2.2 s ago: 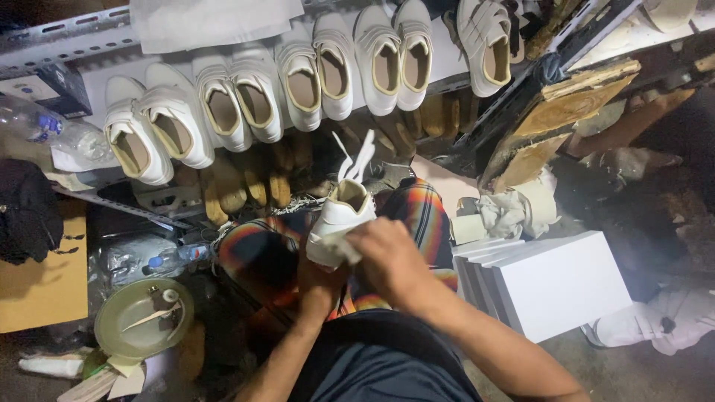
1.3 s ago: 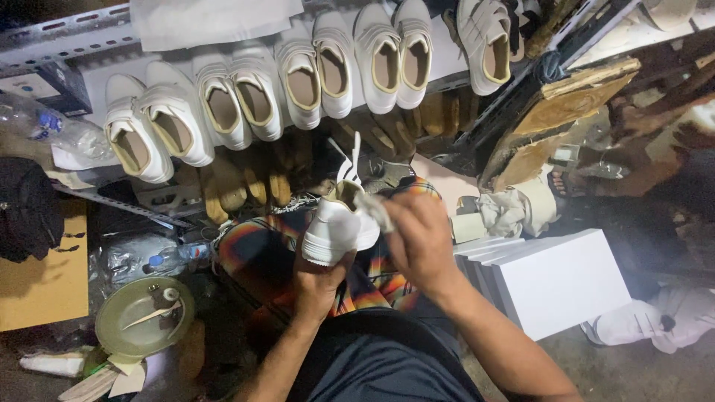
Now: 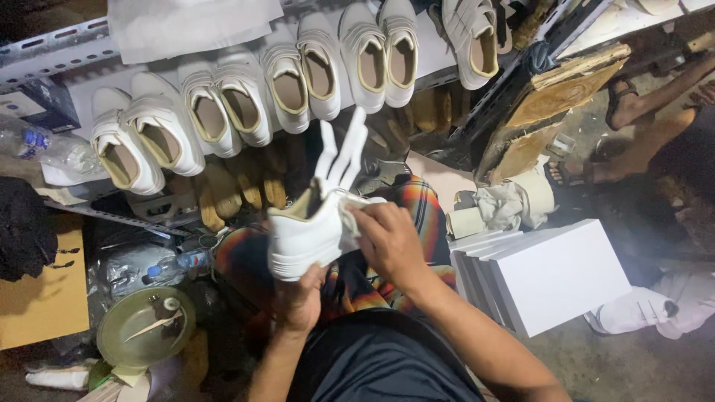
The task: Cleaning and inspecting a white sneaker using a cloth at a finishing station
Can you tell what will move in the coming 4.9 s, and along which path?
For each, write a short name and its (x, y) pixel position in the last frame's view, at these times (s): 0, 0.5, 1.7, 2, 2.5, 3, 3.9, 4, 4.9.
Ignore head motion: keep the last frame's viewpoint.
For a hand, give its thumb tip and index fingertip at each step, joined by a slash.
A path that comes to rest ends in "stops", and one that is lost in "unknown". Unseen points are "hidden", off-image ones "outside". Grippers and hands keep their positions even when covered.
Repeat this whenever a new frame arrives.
white velcro-strap sneaker: (315, 232) (312, 233) (323, 221) (317, 221) (325, 224) (334, 215) (348, 227) (348, 228) (344, 236)
small off-white cleaning cloth: (350, 222) (363, 222) (342, 236) (360, 215) (342, 215) (365, 219) (429, 197) (423, 199) (370, 235)
left hand: (328, 267)/(297, 231) (293, 273)/(282, 236) (304, 241)/(310, 224) (309, 245)/(293, 219) (356, 250)/(318, 224) (287, 241)/(297, 225) (290, 250)/(302, 234) (293, 251)/(299, 234) (324, 268)/(308, 239)
right hand: (356, 230)/(351, 212) (373, 215)/(364, 209) (349, 241)/(337, 225) (371, 224)/(360, 209) (356, 216)/(334, 203) (373, 216)/(354, 218) (433, 213)/(426, 208) (424, 216)/(420, 200) (380, 254)/(361, 245)

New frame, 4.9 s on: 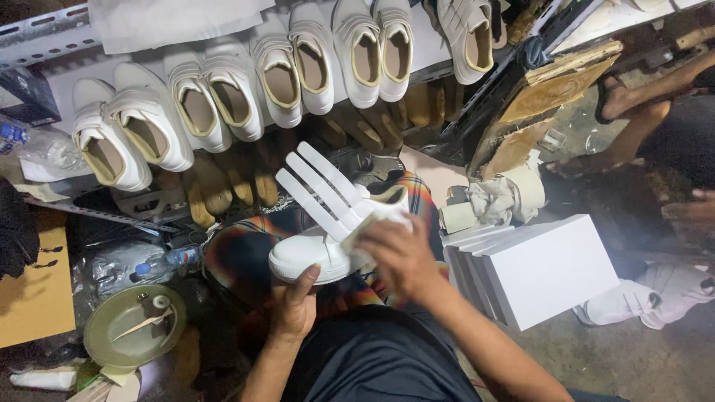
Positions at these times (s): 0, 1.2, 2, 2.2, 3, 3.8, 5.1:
small off-white cleaning cloth: (364, 233) (361, 242) (340, 250) (332, 245) (350, 244) (346, 248) (371, 206)
left hand: (317, 267)/(301, 237) (321, 266)/(284, 240) (316, 263)/(281, 237) (321, 265)/(282, 238) (308, 256)/(280, 233) (309, 258)/(281, 233) (296, 266)/(290, 237)
right hand: (375, 252)/(355, 244) (369, 254)/(359, 239) (348, 256)/(336, 241) (330, 250)/(327, 230) (357, 253)/(348, 240) (359, 255)/(346, 244) (375, 215)/(372, 205)

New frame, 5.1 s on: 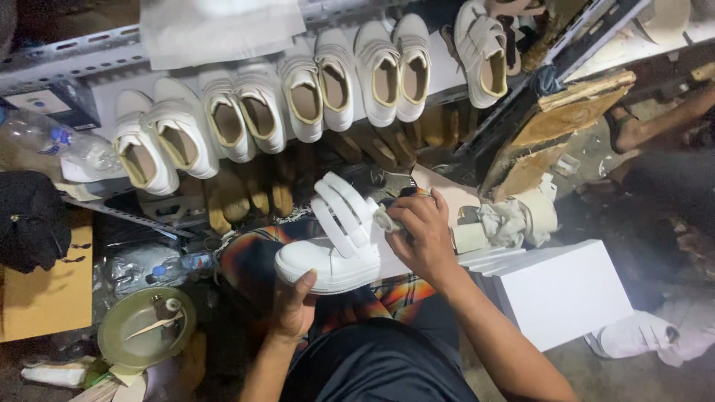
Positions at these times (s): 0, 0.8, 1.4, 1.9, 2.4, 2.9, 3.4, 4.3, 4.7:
white velcro-strap sneaker: (353, 257) (330, 260) (314, 257) (321, 250) (326, 253) (325, 245) (326, 250) (332, 247) (337, 247)
small off-white cleaning cloth: (387, 218) (363, 232) (370, 220) (372, 219) (375, 214) (341, 254) (379, 222) (340, 265) (335, 274)
left hand: (312, 272)/(306, 244) (281, 277)/(285, 246) (256, 274)/(275, 249) (266, 275)/(270, 252) (277, 284)/(285, 257) (292, 282)/(295, 255) (293, 283)/(297, 259) (300, 280)/(297, 258) (300, 282)/(312, 255)
right hand: (391, 226)/(388, 217) (370, 237)/(364, 231) (375, 226)/(375, 219) (373, 229)/(373, 217) (383, 231)/(381, 220) (353, 259)/(342, 239) (388, 234)/(379, 217) (352, 268)/(342, 261) (350, 280)/(338, 269)

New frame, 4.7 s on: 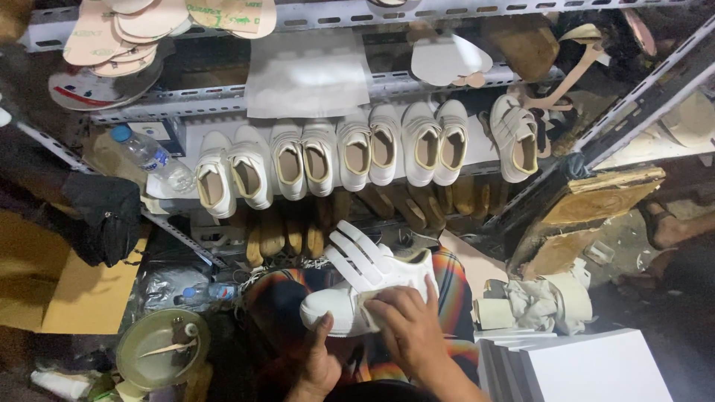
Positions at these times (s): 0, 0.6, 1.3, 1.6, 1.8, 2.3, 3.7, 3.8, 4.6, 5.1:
small off-white cleaning cloth: (366, 308) (400, 281) (409, 273) (391, 291) (382, 297) (381, 301) (433, 272) (430, 282) (429, 294) (444, 274)
left hand: (328, 316)/(341, 294) (329, 320)/(329, 293) (335, 317)/(330, 289) (333, 319)/(332, 291) (332, 317)/(335, 290) (328, 320)/(330, 295) (297, 303)/(328, 291) (295, 299)/(328, 287) (295, 300)/(321, 286) (298, 299)/(319, 283)
right hand: (379, 317)/(370, 304) (413, 288)/(403, 272) (422, 286)/(411, 265) (421, 297)/(394, 279) (409, 305)/(386, 288) (405, 302)/(386, 290) (434, 276)/(423, 267) (437, 291)/(426, 292) (438, 298)/(428, 298) (451, 281)/(441, 278)

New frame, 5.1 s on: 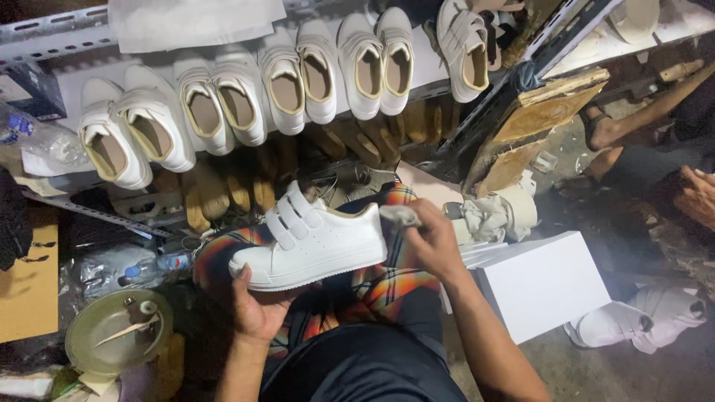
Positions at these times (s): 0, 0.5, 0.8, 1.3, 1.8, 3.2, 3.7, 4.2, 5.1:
small off-white cleaning cloth: (399, 217) (386, 223) (362, 241) (374, 230) (344, 260) (367, 241) (380, 223) (368, 240) (409, 199)
left hand: (246, 268)/(269, 245) (281, 274)/(285, 243) (290, 275)/(280, 246) (299, 278)/(282, 247) (302, 280)/(288, 246) (292, 277)/(285, 247) (296, 280)/(281, 248) (296, 278)/(282, 246) (291, 272)/(285, 240)
right hand: (406, 223)/(396, 220) (388, 228)/(385, 217) (360, 239)/(356, 231) (371, 232)/(372, 225) (347, 265)/(340, 254) (363, 244)/(360, 237) (379, 228)/(381, 219) (369, 243)/(367, 236) (413, 205)/(409, 195)

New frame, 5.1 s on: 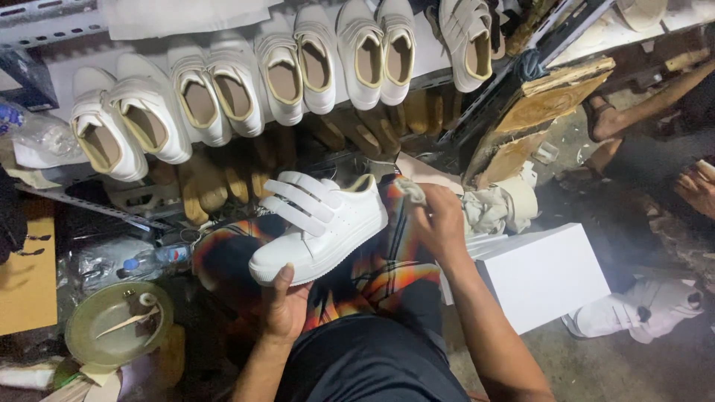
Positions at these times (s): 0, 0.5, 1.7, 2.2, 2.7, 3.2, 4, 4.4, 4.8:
small off-white cleaning cloth: (410, 191) (377, 213) (381, 205) (363, 216) (332, 246) (365, 207) (380, 199) (374, 189) (375, 182)
left hand: (290, 266)/(283, 233) (291, 265)/(284, 235) (283, 265)/(281, 236) (295, 266)/(284, 239) (311, 256)/(300, 226) (303, 253)/(293, 224) (282, 254)/(282, 227) (296, 257)/(287, 222) (295, 257)/(286, 224)
right hand: (414, 197)/(410, 187) (381, 223)/(372, 204) (381, 213)/(377, 197) (362, 222)/(359, 212) (346, 261)/(333, 242) (372, 215)/(363, 210) (386, 209)/(380, 194) (379, 195)/(376, 195) (382, 198)/(383, 187)

